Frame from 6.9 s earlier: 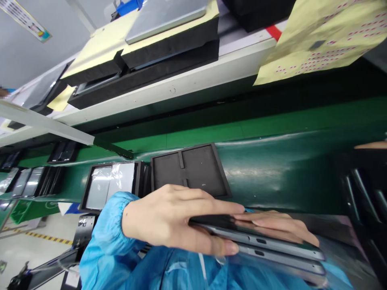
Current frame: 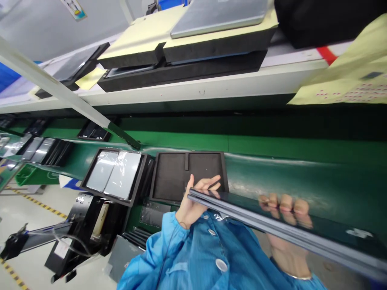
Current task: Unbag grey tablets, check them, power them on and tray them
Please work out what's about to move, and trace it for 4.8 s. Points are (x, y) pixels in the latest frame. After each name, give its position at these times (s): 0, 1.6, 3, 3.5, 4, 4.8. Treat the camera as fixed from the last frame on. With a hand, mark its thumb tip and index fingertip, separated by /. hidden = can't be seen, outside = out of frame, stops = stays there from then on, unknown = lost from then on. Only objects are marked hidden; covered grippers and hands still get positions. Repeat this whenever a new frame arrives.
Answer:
tablet with blue lock screen: (290, 222) (240, 223) (222, 213) (216, 209) (214, 207) (172, 177)
tablet with blue lock screen: (287, 235) hidden (281, 218) (275, 217) (270, 216) (208, 174)
left hand: (194, 173)/(213, 181) (227, 181)/(225, 169) (195, 183)/(186, 164) (190, 181)/(175, 160) (195, 178)/(179, 157) (168, 168)/(164, 163)
right hand: (292, 205)/(291, 217) (262, 252)/(255, 258) (291, 223)/(292, 184) unknown

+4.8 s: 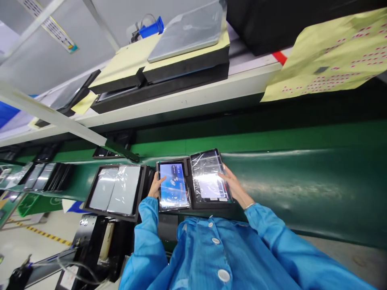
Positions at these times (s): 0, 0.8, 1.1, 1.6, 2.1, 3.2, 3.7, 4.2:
tablet with blue lock screen: (173, 185) (172, 183) (172, 184) (216, 184) (284, 184) hidden (308, 171) (320, 181)
tablet with blue lock screen: (209, 177) (205, 181) (205, 182) (260, 185) (338, 179) hidden outside outside
black foam tray: (190, 185) (189, 184) (190, 185) (240, 187) (309, 186) hidden (343, 176) (354, 182)
left hand: (168, 177)/(163, 172) (163, 192)/(157, 191) (160, 194)/(153, 194) (199, 197)/(193, 189) (270, 208)/(278, 200) (165, 165)/(161, 162) unknown
right hand: (217, 170)/(217, 165) (227, 193)/(228, 189) (227, 195)/(229, 189) (293, 204)/(300, 202) (308, 193)/(314, 184) unknown

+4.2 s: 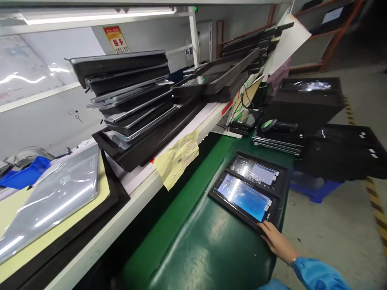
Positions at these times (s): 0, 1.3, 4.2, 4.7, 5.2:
tablet with blue lock screen: (243, 197) (263, 207) stops
tablet with blue lock screen: (254, 171) (259, 177) stops
black foam tray: (249, 186) (259, 189) stops
grey tablet in clear bag: hidden (223, 264) hidden hidden outside
left hand: (136, 258)/(131, 256) outside/(181, 273) outside outside outside
right hand: (259, 232)/(253, 226) (216, 270)/(206, 239) unknown

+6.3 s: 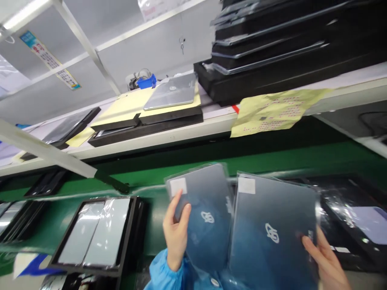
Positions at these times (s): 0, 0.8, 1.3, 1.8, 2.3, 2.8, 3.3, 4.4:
grey tablet in clear bag: (204, 217) (187, 204) (181, 205) (186, 201) (190, 205) (193, 208) (206, 213) (237, 235)
grey tablet in clear bag: (248, 225) (251, 217) stops
left hand: (186, 204)/(179, 192) (168, 190)/(158, 182) (165, 191)/(154, 185) (170, 187)/(162, 181) (172, 189)/(166, 184) (176, 191)/(169, 185) (188, 196)/(172, 183) (212, 222)/(190, 197)

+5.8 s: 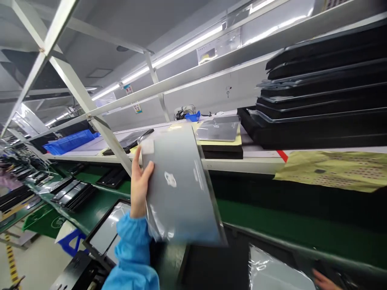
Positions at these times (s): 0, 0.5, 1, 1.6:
grey tablet in clear bag: (174, 181) (170, 130) (175, 132) (175, 132)
grey tablet in clear bag: (278, 272) (278, 272) outside outside
left hand: (154, 161)/(142, 147) (161, 114)/(162, 114) (169, 139)/(170, 136) (269, 284)/(263, 266)

